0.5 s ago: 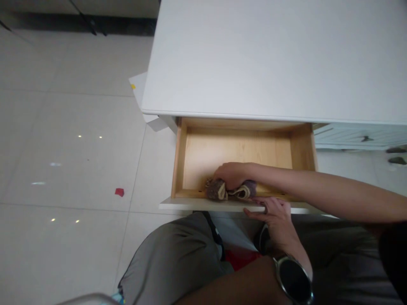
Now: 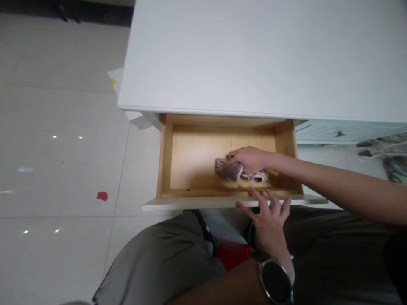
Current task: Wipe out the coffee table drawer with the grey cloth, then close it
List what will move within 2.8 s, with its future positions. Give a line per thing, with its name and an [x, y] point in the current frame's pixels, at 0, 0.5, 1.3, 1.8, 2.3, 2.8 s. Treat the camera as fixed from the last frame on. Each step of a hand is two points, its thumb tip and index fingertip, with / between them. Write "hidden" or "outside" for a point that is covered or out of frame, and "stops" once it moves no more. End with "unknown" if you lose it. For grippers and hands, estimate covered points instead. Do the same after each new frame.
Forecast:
grey patterned cloth: [237, 171] [265, 181] [293, 169] [295, 174] [306, 191] [306, 192]
left hand: [275, 215]/[288, 200] [278, 218]/[290, 205] [276, 222]/[294, 210] [282, 218]/[293, 207] [189, 227]/[189, 203] [133, 249]/[130, 216]
right hand: [240, 173]/[231, 173] [259, 183]/[258, 183] [281, 180]/[278, 183] [290, 179]/[283, 180] [300, 192]/[290, 185] [305, 198]/[294, 190]

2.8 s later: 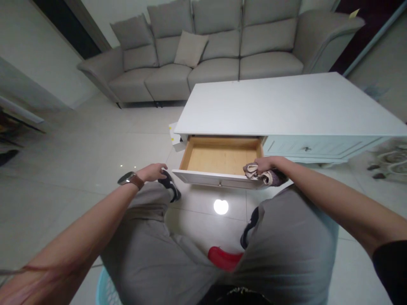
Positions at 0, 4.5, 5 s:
grey patterned cloth: [262, 174] [210, 175] [180, 172]
left hand: [166, 176]/[167, 169] [180, 174]/[170, 176] [163, 172]/[165, 172]
right hand: [260, 176]/[257, 174] [211, 180]/[198, 175] [174, 175]/[168, 172]

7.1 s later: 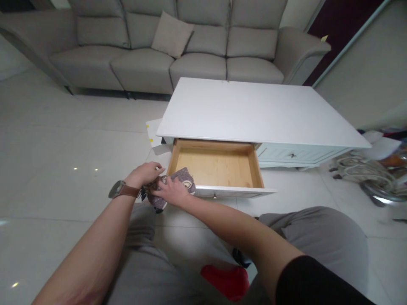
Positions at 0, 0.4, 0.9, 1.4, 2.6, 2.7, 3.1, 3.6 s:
grey patterned cloth: [170, 186] [191, 188] [254, 189] [252, 181] [208, 166] [204, 165] [233, 167] [262, 171]
wooden drawer with white front: [216, 167] [216, 167] [216, 167] [212, 163] [212, 157] stops
left hand: [165, 170]/[162, 171] [174, 169]/[171, 170] [183, 190]/[183, 190] [187, 179]/[187, 181] [186, 164]/[187, 167] [184, 164]/[185, 167] [189, 170]/[188, 166] [191, 176]/[190, 164]
right hand: [160, 193]/[153, 192] [191, 194]/[177, 192] [257, 196]/[245, 184] [253, 188]/[244, 175] [205, 169]/[198, 161] [198, 168]/[193, 161] [232, 173]/[223, 163] [265, 177]/[260, 164]

